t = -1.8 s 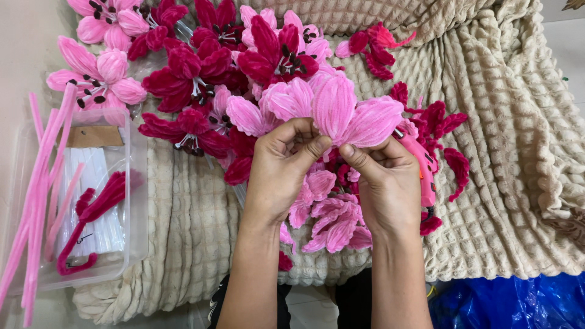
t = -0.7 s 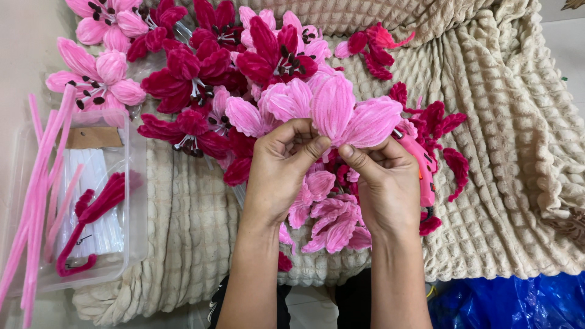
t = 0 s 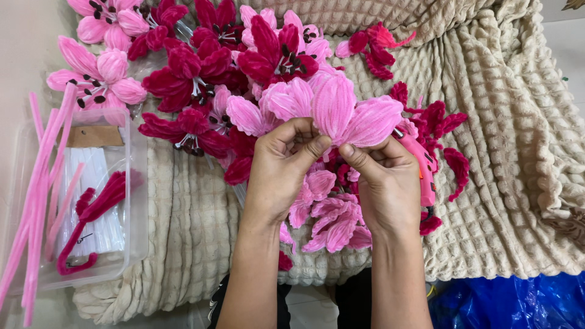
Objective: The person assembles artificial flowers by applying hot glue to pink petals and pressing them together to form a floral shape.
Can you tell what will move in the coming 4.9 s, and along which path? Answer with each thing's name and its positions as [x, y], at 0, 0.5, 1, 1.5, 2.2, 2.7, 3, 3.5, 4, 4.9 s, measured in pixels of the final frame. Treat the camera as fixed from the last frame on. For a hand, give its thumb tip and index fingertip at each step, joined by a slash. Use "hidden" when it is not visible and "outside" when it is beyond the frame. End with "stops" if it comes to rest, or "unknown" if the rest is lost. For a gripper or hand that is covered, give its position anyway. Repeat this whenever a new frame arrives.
pink pipe-cleaner petal cluster: [352, 116] [352, 116] [351, 116] [352, 116] [371, 106] [369, 107] [364, 108] [359, 108] [362, 113] [341, 103]
left hand: [330, 139]/[326, 133] [334, 136]/[328, 130] [334, 136]/[327, 130] [334, 136]/[327, 130] [360, 150]/[342, 126] [342, 145]/[350, 137] [340, 148]/[343, 136] [332, 151]/[338, 141] [352, 153]/[356, 133] [334, 134]/[330, 134]
right hand: [343, 151]/[354, 131] [336, 138]/[353, 132] [337, 139]/[352, 134] [335, 139]/[352, 133] [361, 131]/[372, 129] [362, 131]/[373, 129] [353, 132]/[364, 129] [351, 132]/[361, 130] [359, 137]/[367, 132] [426, 162]/[430, 182]

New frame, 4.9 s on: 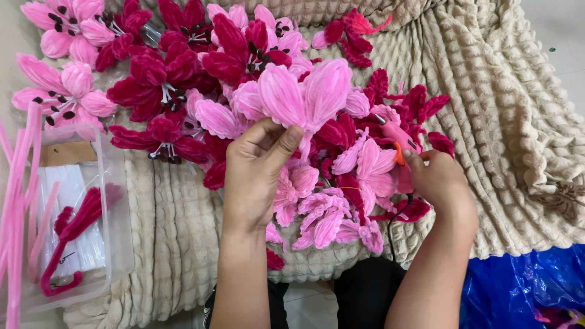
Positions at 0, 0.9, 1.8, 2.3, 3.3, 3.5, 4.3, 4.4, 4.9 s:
pink pipe-cleaner petal cluster: [304, 99] [288, 92] [290, 94] [288, 93] [287, 93] [287, 92] [273, 87] stops
pink hot glue gun: [400, 143] [422, 126] [394, 140] [386, 147] [376, 153] [376, 154] [427, 116] [428, 117] [400, 127]
left hand: [300, 132]/[297, 131] [281, 124]/[280, 130] [281, 126]/[285, 125] [279, 126]/[284, 125] [277, 124]/[282, 123] [278, 125]/[282, 124] [266, 123]/[265, 121] [265, 123]/[263, 124] [268, 122]/[266, 128]
right hand: [407, 149]/[414, 169] [421, 149]/[400, 138] [390, 157]/[380, 151] [383, 161]/[378, 150] [373, 170]/[376, 156] [372, 170]/[376, 155] [411, 136]/[414, 127] [417, 142]/[426, 124] [407, 137]/[396, 151]

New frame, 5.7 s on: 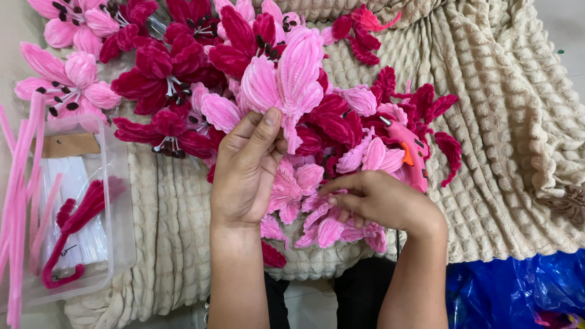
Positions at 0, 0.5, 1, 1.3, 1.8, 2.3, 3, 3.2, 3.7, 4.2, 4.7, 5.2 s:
pink pipe-cleaner petal cluster: [283, 82] [284, 82] [311, 93] [306, 93] [291, 86] [307, 98] [309, 102] [309, 103] [306, 105] [304, 106] stops
pink pipe-cleaner petal: [320, 203] [341, 163] [352, 120] [323, 137] [382, 100] [376, 100] [375, 101] [375, 103] [372, 103] [369, 104] [366, 106] [364, 108]
left hand: [273, 118]/[275, 120] [275, 119]/[274, 118] [295, 131]/[297, 127] [290, 131]/[292, 123] [292, 124]/[287, 116] [314, 132]/[307, 115] [317, 134]/[307, 111] [317, 134]/[308, 111] [321, 132]/[315, 119] [319, 132]/[314, 122] stops
right hand: [333, 202]/[316, 199] [349, 150]/[359, 148] [373, 126]/[404, 92] [337, 160]/[333, 141] [354, 136]/[363, 112] [346, 132]/[358, 125] [344, 132]/[355, 126] [343, 134]/[353, 124] [339, 135]/[351, 124] [336, 138]/[348, 127] [335, 139]/[345, 129] [334, 140]/[341, 128]

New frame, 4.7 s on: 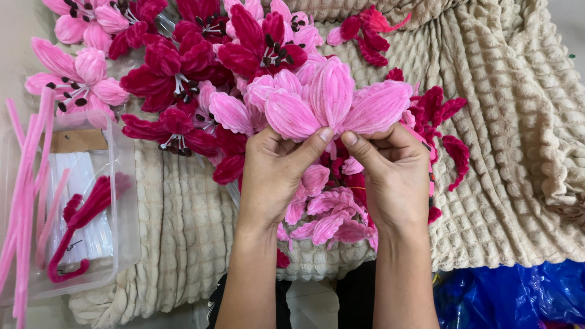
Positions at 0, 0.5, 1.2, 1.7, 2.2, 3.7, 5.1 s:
pink pipe-cleaner petal: [377, 107] [374, 109] [372, 112] [372, 114] [371, 115] [371, 118] [370, 122]
left hand: [328, 134]/[325, 120] [330, 135]/[327, 123] [328, 134]/[323, 128] [327, 135]/[322, 129] [325, 135]/[321, 133] [328, 140]/[324, 131] [327, 140]/[322, 137]
right hand: [344, 139]/[354, 130] [342, 140]/[351, 128] [338, 139]/[347, 127] [337, 141]/[345, 128] [335, 142]/[343, 129] stops

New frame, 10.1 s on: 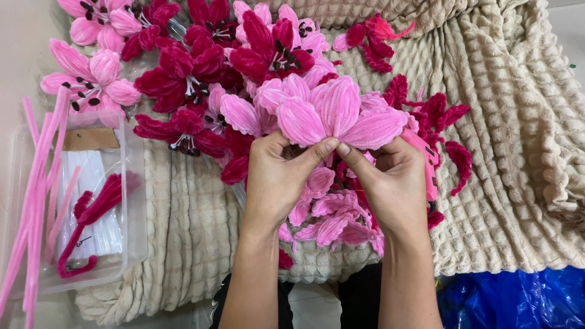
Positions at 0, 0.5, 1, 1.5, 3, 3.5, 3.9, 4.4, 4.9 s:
pink pipe-cleaner petal cluster: [319, 116] [319, 116] [320, 115] [320, 115] [323, 108] [302, 148] [289, 159] [285, 148] hidden
pink pipe-cleaner petal: [375, 130] [375, 130] [376, 129] [376, 129] [382, 117] [329, 171] [316, 179] stops
pink pipe-cleaner petal: hidden hidden hidden hidden hidden hidden hidden [336, 174] [331, 144]
left hand: [335, 142]/[330, 138] [335, 142]/[330, 138] [335, 142]/[330, 138] [335, 143]/[331, 137] [327, 141]/[323, 125] [295, 167]/[294, 167] [282, 188]/[261, 211] [323, 176]/[317, 172] [329, 147]/[331, 142]
right hand: [337, 147]/[342, 130] [337, 146]/[342, 129] [339, 147]/[342, 130] [339, 146]/[342, 130] [349, 141]/[354, 122] [360, 179]/[346, 179] [351, 204]/[341, 191] [359, 172]/[355, 159] [348, 178]/[350, 146]

